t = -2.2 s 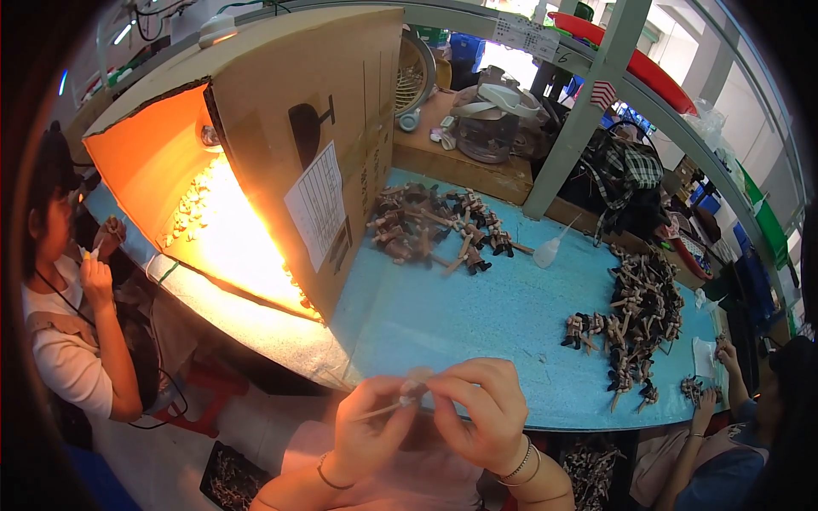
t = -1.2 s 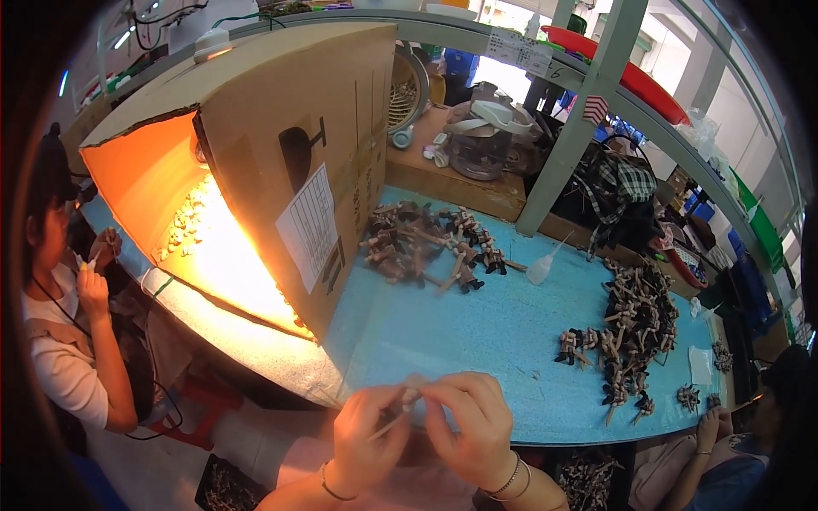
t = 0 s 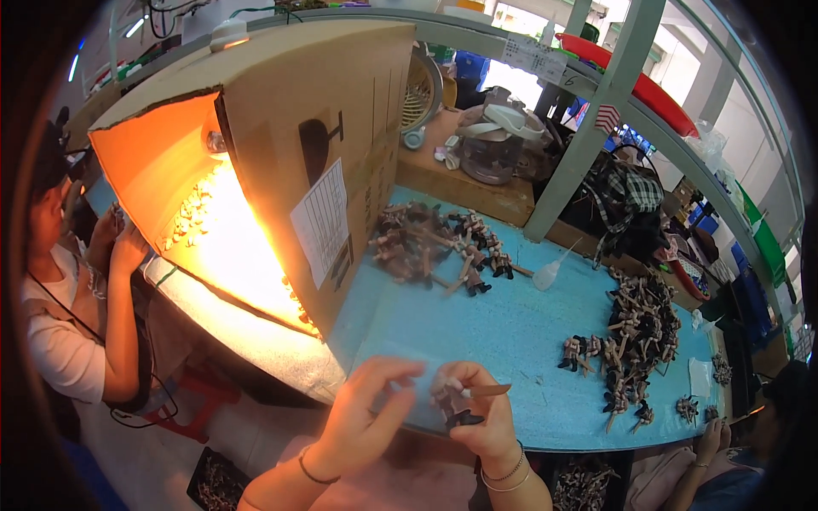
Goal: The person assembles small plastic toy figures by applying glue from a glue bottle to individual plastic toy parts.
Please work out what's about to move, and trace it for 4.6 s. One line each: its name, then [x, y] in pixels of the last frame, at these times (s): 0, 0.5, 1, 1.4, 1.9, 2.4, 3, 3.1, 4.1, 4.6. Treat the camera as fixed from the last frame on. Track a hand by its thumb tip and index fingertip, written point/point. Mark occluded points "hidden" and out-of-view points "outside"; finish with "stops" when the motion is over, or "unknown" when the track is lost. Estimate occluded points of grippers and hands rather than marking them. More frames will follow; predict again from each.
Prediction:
toy figure with sword: [454, 401] [449, 408] [444, 419] [442, 429] [446, 436] [446, 439] [433, 433] [435, 432] [421, 440] [444, 407]
left hand: [406, 393]/[415, 367] [424, 401]/[431, 384] [448, 462]/[431, 397] [444, 466]/[430, 402] [449, 474]/[438, 408] [445, 475]/[440, 409] [444, 466]/[431, 405] [447, 463]/[430, 402] [423, 473]/[406, 412] [450, 451]/[423, 374]
right hand: [445, 436]/[450, 378] [446, 442]/[448, 377] [433, 454]/[444, 392] [429, 460]/[438, 402] [435, 465]/[449, 409] [434, 466]/[454, 411] [442, 454]/[453, 404] [439, 453]/[454, 402] [420, 459]/[448, 417] [434, 435]/[438, 410]

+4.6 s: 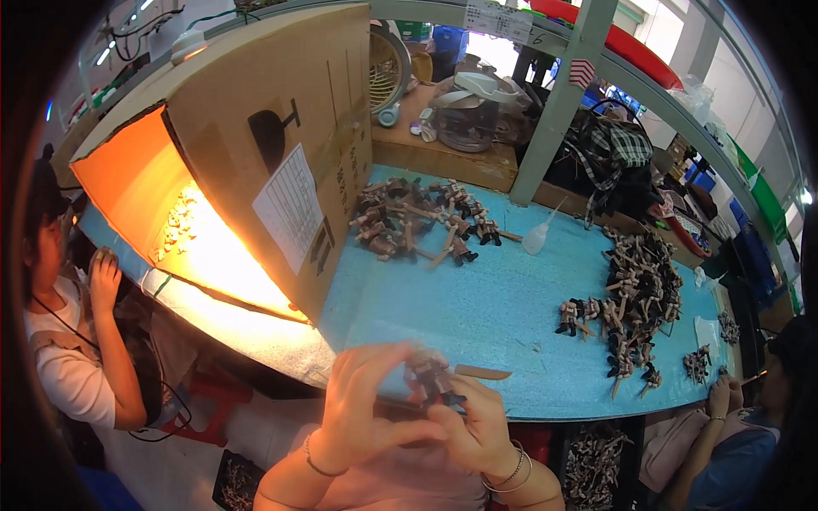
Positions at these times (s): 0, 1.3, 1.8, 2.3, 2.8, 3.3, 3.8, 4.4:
toy figure with sword: [432, 381] [435, 388] [668, 273] hidden hidden hidden hidden hidden
translucent glue bottle: [536, 238] [536, 238] [536, 238] [545, 241] [543, 278] [535, 331] [472, 334] [449, 335]
toy figure with sword: hidden hidden hidden hidden hidden hidden [434, 339] [413, 336]
left hand: [442, 427]/[403, 347] [424, 424]/[412, 365] [448, 403]/[446, 363] [435, 367]/[440, 338] [430, 220]/[426, 214] [442, 253]/[447, 230] [429, 349]/[437, 329] [420, 347]/[422, 323]
right hand: [425, 410]/[429, 385] [461, 419]/[466, 374] [665, 278]/[668, 277] [546, 244]/[558, 234] [534, 282]/[535, 274] [527, 335]/[524, 319] [468, 340]/[460, 314] [440, 351]/[435, 328]

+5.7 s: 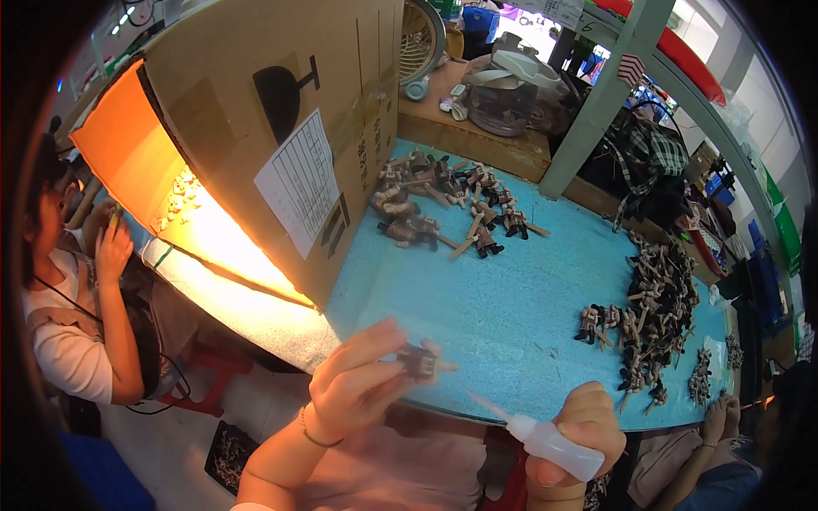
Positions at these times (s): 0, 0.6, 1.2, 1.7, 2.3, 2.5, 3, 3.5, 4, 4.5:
translucent glue bottle: [557, 447] [553, 449] [560, 453] [565, 452] [556, 450] [559, 440] [562, 435] [561, 436] [568, 286] [570, 271]
toy figure with sword: [417, 362] [416, 361] [410, 357] [403, 356] [403, 357] [402, 358] [404, 361] [406, 364] [372, 368] [279, 380]
left hand: [410, 375]/[392, 365] [410, 374]/[390, 364] [397, 367]/[386, 357] [397, 373]/[382, 352] [401, 374]/[384, 352] [400, 376]/[382, 352] [402, 381]/[382, 355] [403, 385]/[385, 358] [368, 381]/[356, 356] [276, 388]/[274, 371]
right hand: [529, 489]/[569, 425] [524, 483]/[562, 425] [538, 491]/[571, 427] [540, 491]/[575, 424] [519, 500]/[560, 429] [527, 487]/[564, 418] [545, 481]/[571, 414] [524, 477]/[560, 413] [564, 289]/[570, 280] [599, 239]/[616, 230]

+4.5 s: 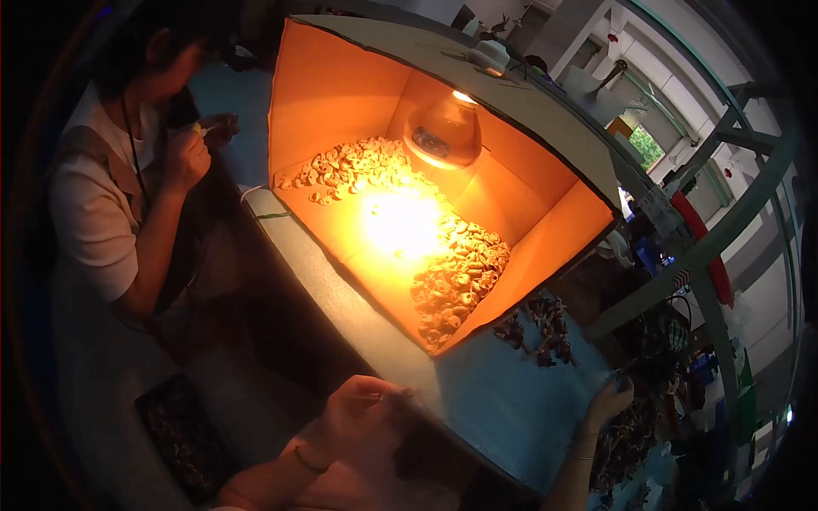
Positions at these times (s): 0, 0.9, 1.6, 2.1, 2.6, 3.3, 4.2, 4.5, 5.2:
toy figure with sword: [394, 397] [347, 391] [471, 441] [479, 448] [475, 437] [476, 429] [512, 448] [510, 448] [502, 466]
left hand: [388, 403]/[391, 388] [335, 392]/[339, 381] [452, 446]/[459, 429] [463, 456]/[465, 439] [459, 443]/[459, 433] [464, 440]/[464, 428] [501, 463]/[509, 423] [502, 471]/[508, 423] [501, 492]/[514, 439]
right hand: [612, 379]/[624, 377] [394, 329]/[393, 322] [495, 427]/[497, 419] [494, 448]/[501, 437] [489, 446]/[501, 432] [484, 447]/[500, 424] [492, 477]/[514, 426] [492, 472]/[514, 424] [497, 482]/[528, 449]

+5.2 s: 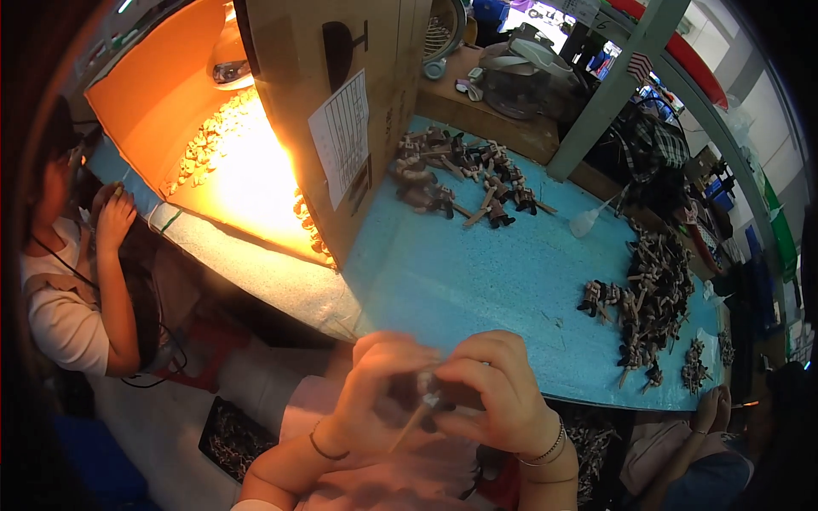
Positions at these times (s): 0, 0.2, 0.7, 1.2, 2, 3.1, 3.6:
translucent glue bottle: [584, 222] [584, 222] [584, 222] [584, 222] [584, 222] [541, 264] [549, 308]
toy figure with sword: [428, 395] [422, 402] [423, 407] [432, 385] [676, 261] hidden hidden
toy figure with sword: [495, 211] [495, 211] [495, 211] [495, 211] [495, 211] [473, 289] [469, 278]
left hand: [449, 428]/[425, 354] [443, 427]/[420, 370] [431, 419]/[416, 382] [431, 414]/[418, 356] [488, 246]/[478, 223] [476, 304]/[476, 278] [460, 277]/[465, 265]
right hand: [441, 414]/[448, 367] [434, 423]/[435, 376] [435, 422]/[444, 380] [441, 408]/[450, 353] [667, 272]/[689, 254] [520, 269]/[534, 253] [526, 311]/[539, 293]

